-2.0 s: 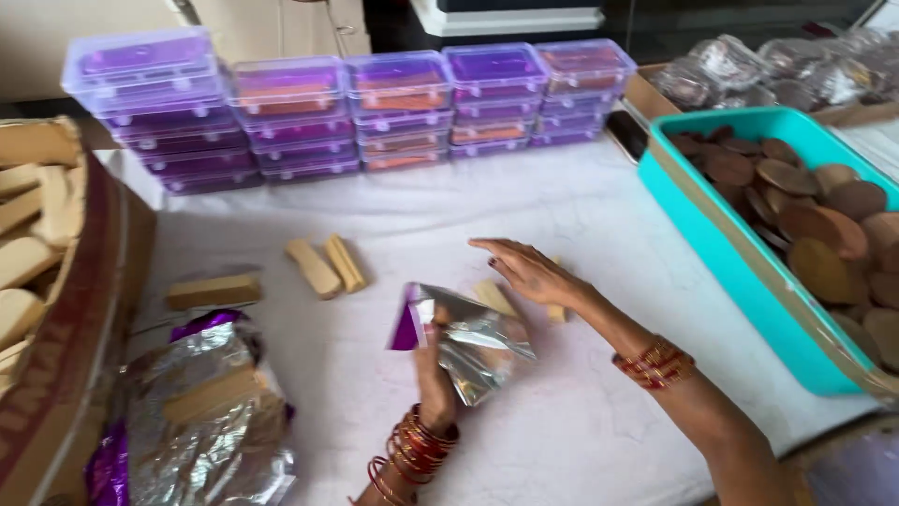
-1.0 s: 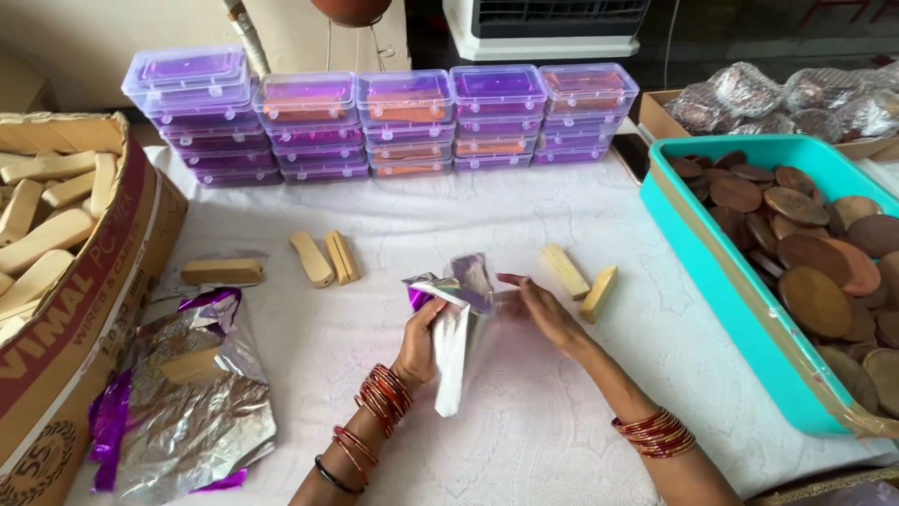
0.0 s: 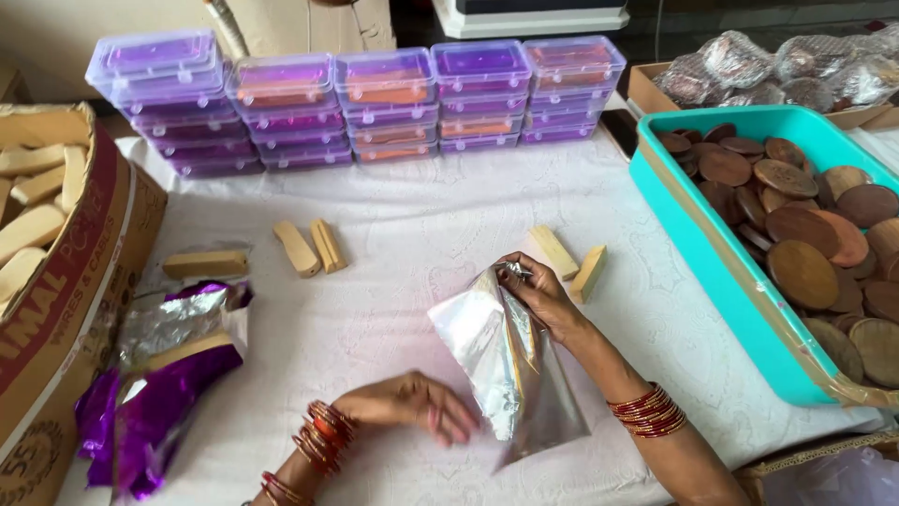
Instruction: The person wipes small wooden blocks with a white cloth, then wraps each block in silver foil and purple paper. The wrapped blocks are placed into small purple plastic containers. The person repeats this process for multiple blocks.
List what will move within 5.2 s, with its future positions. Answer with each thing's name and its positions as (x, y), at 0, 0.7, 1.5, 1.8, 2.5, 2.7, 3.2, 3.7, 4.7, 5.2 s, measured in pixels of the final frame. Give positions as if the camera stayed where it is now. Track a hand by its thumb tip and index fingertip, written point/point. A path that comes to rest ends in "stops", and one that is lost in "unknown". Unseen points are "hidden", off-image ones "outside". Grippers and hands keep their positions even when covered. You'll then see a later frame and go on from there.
silver and purple foil sheet: (506, 358) (490, 389) (464, 354) (464, 345) (467, 353) (470, 354) stops
pale wooden block: (553, 252) (553, 252) (553, 252) (553, 252) (553, 252) (553, 252) (553, 252) (537, 226) (464, 292) (465, 294)
left hand: (439, 427)/(470, 421) (474, 359)/(437, 295) (432, 278)/(428, 275) (428, 281)/(429, 262) (419, 282)/(429, 274) (427, 289)/(438, 284) (466, 301)/(483, 274) (471, 316)/(482, 279) (458, 327)/(466, 270) (455, 330)/(450, 293)
right hand: (500, 277)/(494, 269) (481, 292)/(473, 285) (488, 286)/(493, 263) (502, 265)/(495, 258) (501, 281)/(487, 272) (498, 282)/(484, 271) (507, 281)/(491, 264) (538, 249)/(552, 216) (488, 313)/(473, 284) (483, 318)/(468, 289)

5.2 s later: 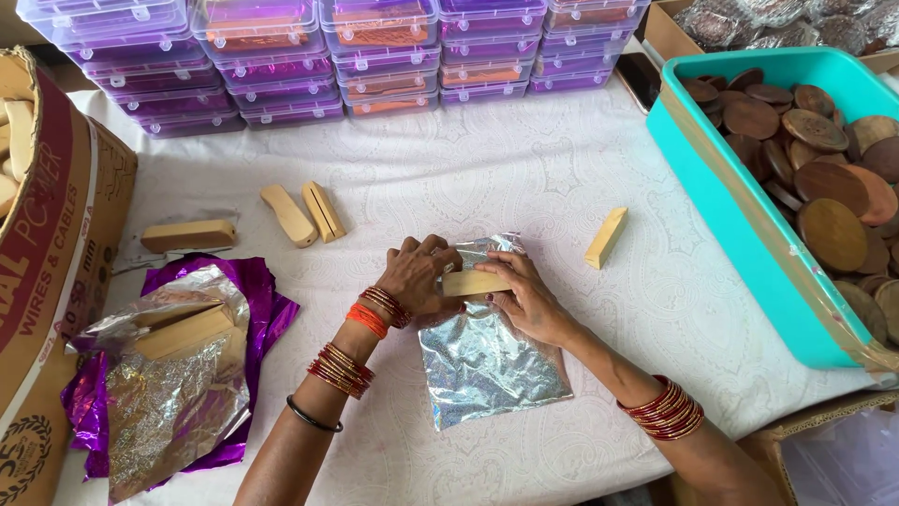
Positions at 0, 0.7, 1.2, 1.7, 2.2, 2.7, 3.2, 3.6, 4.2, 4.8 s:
pale wooden block: (478, 282) (469, 292) (469, 292) (469, 292) (469, 292) (469, 292) (476, 298) (478, 297) (479, 300) (478, 305)
slotted wooden block: (605, 238) (617, 225) (579, 217) (466, 283) (479, 271) (475, 280) (477, 283) (477, 282) (479, 286) (477, 291)
left hand: (462, 313)/(454, 271) (463, 319)/(476, 261) (457, 321)/(479, 250) (452, 321)/(474, 250) (449, 319)/(439, 273) (451, 317)/(442, 271) (451, 316)/(446, 270) (450, 315)/(444, 273) (450, 316)/(444, 278) (445, 316)/(434, 265)
right hand: (492, 299)/(475, 268) (600, 224)/(615, 198) (585, 225)/(589, 194) (465, 317)/(453, 265) (481, 302)/(467, 257) (481, 307)/(464, 269) (505, 310)/(484, 261) (510, 304)/(491, 262) (505, 304)/(492, 270) (511, 294)/(497, 263)

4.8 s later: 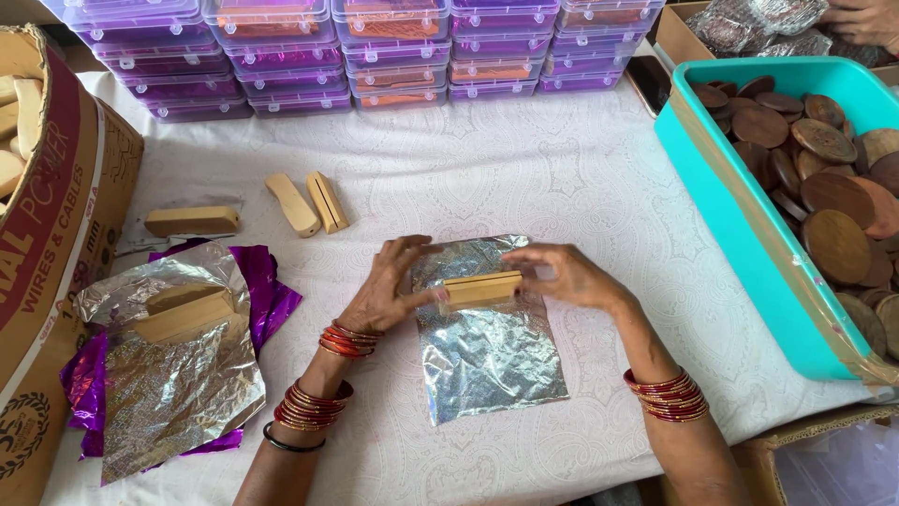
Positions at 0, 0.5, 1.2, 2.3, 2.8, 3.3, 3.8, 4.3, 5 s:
silver and purple foil sheet: (489, 335) (487, 333) (487, 339) (484, 325) (484, 336) (490, 337) (490, 349) (483, 340) (503, 355)
left hand: (449, 311)/(439, 259) (432, 264)/(424, 249) (439, 270)/(438, 260) (462, 302)/(467, 286) (485, 302)/(479, 283) (484, 294)/(471, 290) (486, 291)/(473, 285) (488, 303)/(470, 296) (493, 331)/(486, 308)
right hand: (515, 293)/(503, 261) (516, 258)/(518, 224) (506, 266)/(502, 241) (514, 299)/(497, 275) (522, 299)/(501, 291) (523, 303)/(513, 265) (523, 324)/(512, 323) (491, 422)/(454, 396) outside/(467, 462)

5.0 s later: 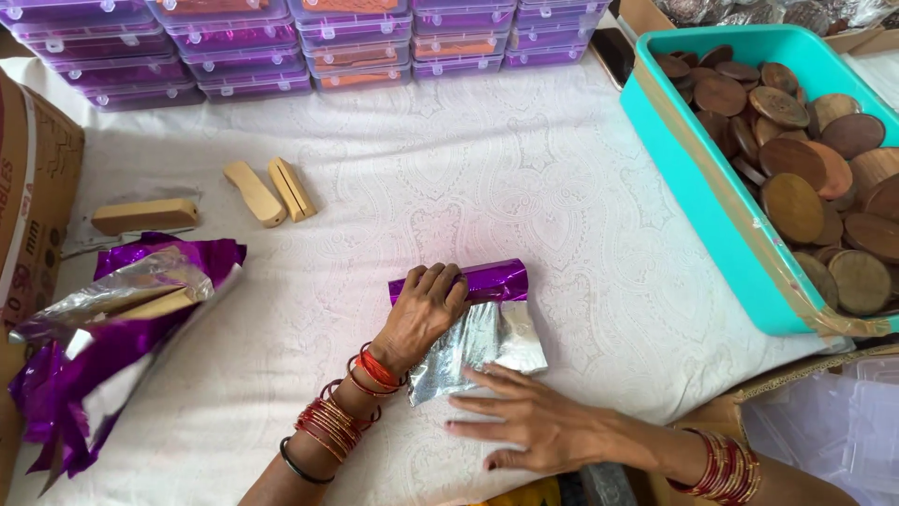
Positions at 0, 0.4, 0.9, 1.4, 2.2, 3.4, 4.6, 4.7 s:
silver and purple foil sheet: (478, 323) (471, 327) (475, 327) (470, 324) (477, 323) (478, 341) (482, 348) (486, 358)
left hand: (466, 301)/(459, 278) (469, 300)/(459, 275) (449, 310)/(460, 284) (416, 274)/(428, 238) (468, 313)/(467, 275) (472, 337)/(466, 323) (476, 357)/(460, 334) (477, 373)/(463, 349)
right hand: (488, 466)/(448, 428) (495, 295)/(481, 265) (507, 290)/(484, 272) (503, 290)/(483, 270) (527, 277)/(520, 236) (494, 338)/(487, 308) (509, 358)/(499, 328) (509, 368)/(505, 339)

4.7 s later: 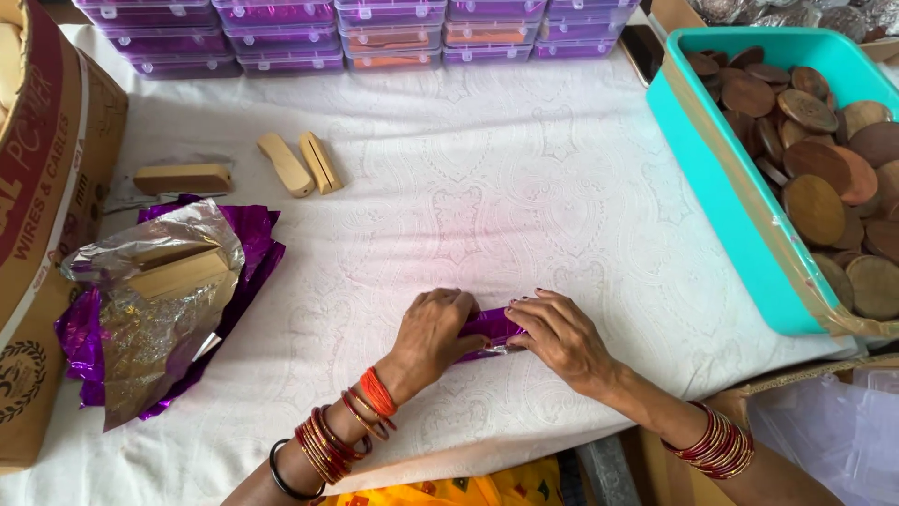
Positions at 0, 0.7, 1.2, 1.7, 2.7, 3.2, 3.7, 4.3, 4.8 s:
silver and purple foil sheet: (490, 330) (504, 335) (450, 300) (407, 251) (360, 226) (382, 245) (376, 245) (368, 245) (385, 286)
clear purple plastic container: hidden hidden hidden outside outside outside outside (409, 158) (445, 199)
left hand: (481, 344)/(469, 320) (486, 350)/(487, 331) (442, 308)/(428, 290) (376, 232)/(398, 217) (351, 228)/(354, 236) (388, 253)/(388, 247) (382, 252)/(380, 246) (354, 248)/(355, 248) (370, 284)/(376, 282)
right hand: (512, 342)/(510, 313) (523, 371)/(519, 301) (473, 310)/(449, 276) (451, 259)/(441, 239) (365, 210)/(355, 197) outside outside (454, 191)/(446, 170) (488, 226)/(486, 221)

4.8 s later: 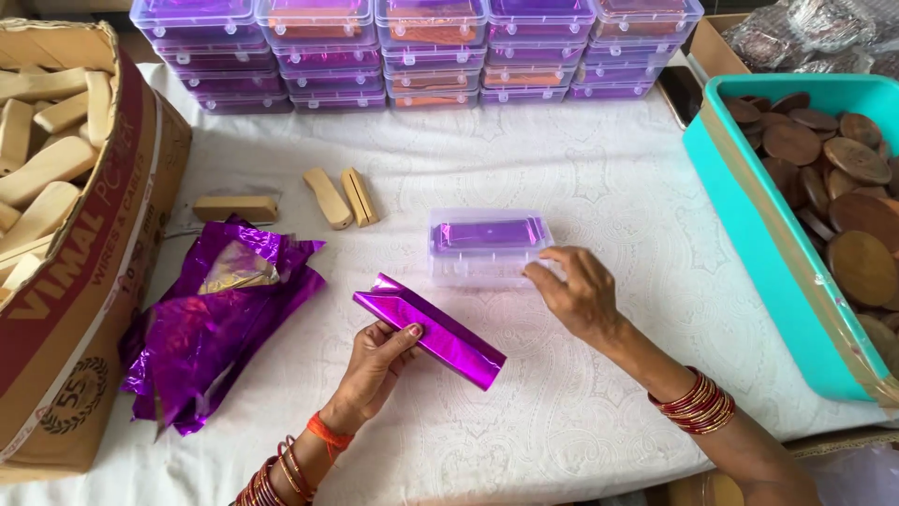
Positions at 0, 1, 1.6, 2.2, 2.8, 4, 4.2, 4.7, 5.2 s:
silver and purple foil sheet: (430, 332) (484, 238) (481, 246) (473, 260) (475, 259) (482, 269) (479, 274) (484, 269) (484, 269)
left hand: (416, 330)/(421, 327) (486, 230)/(464, 243) (449, 238)/(470, 248) (442, 251)/(460, 258) (453, 272)/(468, 248) (449, 277)/(473, 268) (456, 309)/(468, 283) (438, 290)/(430, 247) (444, 302)/(421, 254)
right hand: (532, 272)/(531, 267) (514, 252)/(498, 234) (523, 257)/(503, 237) (524, 263)/(498, 245) (515, 258)/(485, 238) (530, 291)/(497, 274) (528, 299)/(501, 285) (524, 309)/(513, 273) (532, 283)/(515, 267)

